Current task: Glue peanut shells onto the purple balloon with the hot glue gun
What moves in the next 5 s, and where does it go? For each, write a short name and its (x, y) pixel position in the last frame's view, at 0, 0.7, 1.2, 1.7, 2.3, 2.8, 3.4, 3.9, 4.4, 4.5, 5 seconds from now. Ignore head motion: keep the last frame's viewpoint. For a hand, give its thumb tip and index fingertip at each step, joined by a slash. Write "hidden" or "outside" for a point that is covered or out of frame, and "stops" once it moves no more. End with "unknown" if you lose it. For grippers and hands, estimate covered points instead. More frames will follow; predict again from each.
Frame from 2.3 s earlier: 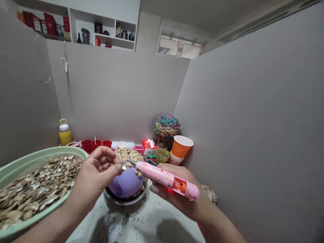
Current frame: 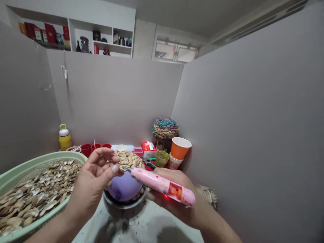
pink hot glue gun: (161, 184) (161, 187) (158, 193) (164, 194) (168, 195) (168, 194) (169, 193) (168, 193) (170, 191) (170, 191) (172, 193)
peanut shell half: (123, 168) (124, 170) (124, 171) (125, 171) (126, 173) (126, 174) (127, 173) (125, 172) (125, 175) stops
left hand: (118, 163)/(112, 153) (122, 164)/(117, 158) (123, 167)/(120, 166) (123, 169)/(121, 165) (123, 171)/(119, 167) (124, 172)/(121, 167) (124, 171)/(119, 164) (122, 173)/(115, 165) (122, 175)/(117, 166) (123, 176)/(118, 166) (123, 179)/(118, 167)
right hand: (146, 192)/(161, 196) (146, 194)/(157, 197) (149, 193)/(157, 199) (150, 198)/(162, 202) (148, 198)/(166, 204) (149, 200)/(164, 205) (160, 216)/(162, 201) (152, 205)/(168, 202) (158, 211)/(161, 202) (157, 208)/(165, 202) (160, 211)/(169, 205)

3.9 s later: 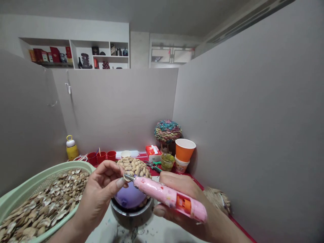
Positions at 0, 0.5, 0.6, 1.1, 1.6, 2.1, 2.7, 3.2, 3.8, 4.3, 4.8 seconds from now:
peanut shell half: (127, 178) (126, 181) (126, 181) (126, 182) (126, 183) (126, 183) (126, 183) (125, 182) (123, 177) stops
left hand: (124, 179)/(117, 172) (124, 181)/(119, 172) (124, 182)/(119, 173) (124, 184)/(120, 173) (125, 185)/(121, 173) (124, 185)/(120, 174) (123, 183)/(118, 173) (123, 183)/(118, 172) (119, 179)/(114, 169) (117, 178)/(111, 168) (117, 177)/(111, 169)
right hand: (152, 209)/(170, 206) (157, 214)/(163, 206) (156, 211)/(166, 206) (158, 214)/(171, 209) (157, 214)/(172, 208) (155, 215)/(170, 208) (154, 214)/(172, 210) (153, 213)/(170, 209) (154, 215)/(159, 210) (150, 209)/(168, 208) (152, 201)/(169, 206)

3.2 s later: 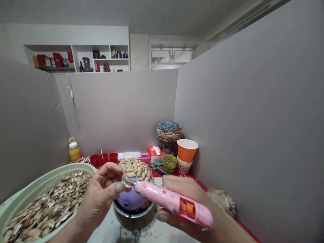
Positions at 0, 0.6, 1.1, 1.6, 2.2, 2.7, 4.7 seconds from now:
pink hot glue gun: (171, 201) (170, 202) (169, 201) (171, 199) (168, 201) (164, 152) (145, 151)
peanut shell half: (127, 183) (124, 178) (123, 178) (124, 178) (125, 178) (131, 176) hidden
left hand: (124, 184)/(120, 173) (121, 180)/(115, 170) (119, 179)/(113, 170) (119, 178)/(113, 171) (121, 178)/(115, 174) (127, 178)/(125, 177) (151, 187)/(155, 187)
right hand: (155, 214)/(172, 210) (155, 216)/(161, 211) (151, 210)/(170, 209) (154, 202)/(171, 207) (153, 199)/(166, 208) (156, 157)/(151, 148) (142, 158)/(139, 150)

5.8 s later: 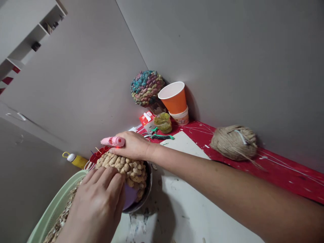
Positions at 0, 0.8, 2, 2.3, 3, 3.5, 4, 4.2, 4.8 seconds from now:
pink hot glue gun: (113, 142) (114, 142) (113, 143) (114, 142) (114, 142) (114, 143) (114, 142) (115, 141) (119, 155)
peanut shell half: hidden hidden (119, 186) (120, 187) (118, 189) (118, 187) (119, 187) (117, 186) (113, 192)
left hand: (120, 183)/(124, 186) (115, 189)/(122, 184) (111, 186)/(117, 184) (112, 191)/(119, 184) (108, 191)/(113, 187) (108, 188)/(115, 182) (112, 183)/(117, 180) (112, 181)/(109, 179) (106, 182)/(104, 182)
right hand: (110, 151)/(115, 151) (110, 151)/(116, 150) (111, 151)/(117, 151) (112, 151)/(117, 151) (111, 152)/(116, 151) (111, 152)/(116, 152) (110, 152)/(111, 150) (109, 155)/(104, 148) (116, 178)/(106, 155)

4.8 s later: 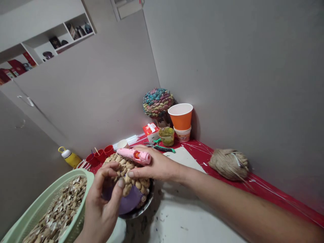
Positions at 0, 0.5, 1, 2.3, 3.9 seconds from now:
pink hot glue gun: (134, 155) (137, 152) (137, 154) (136, 157) (149, 127)
left hand: (120, 180)/(118, 179) (100, 192)/(97, 190) (125, 184)/(128, 179) (125, 178)/(112, 157) unknown
right hand: (129, 177)/(120, 154) (130, 168)/(128, 160) (131, 165)/(129, 161) (131, 175)/(132, 165) (133, 136)/(134, 130)

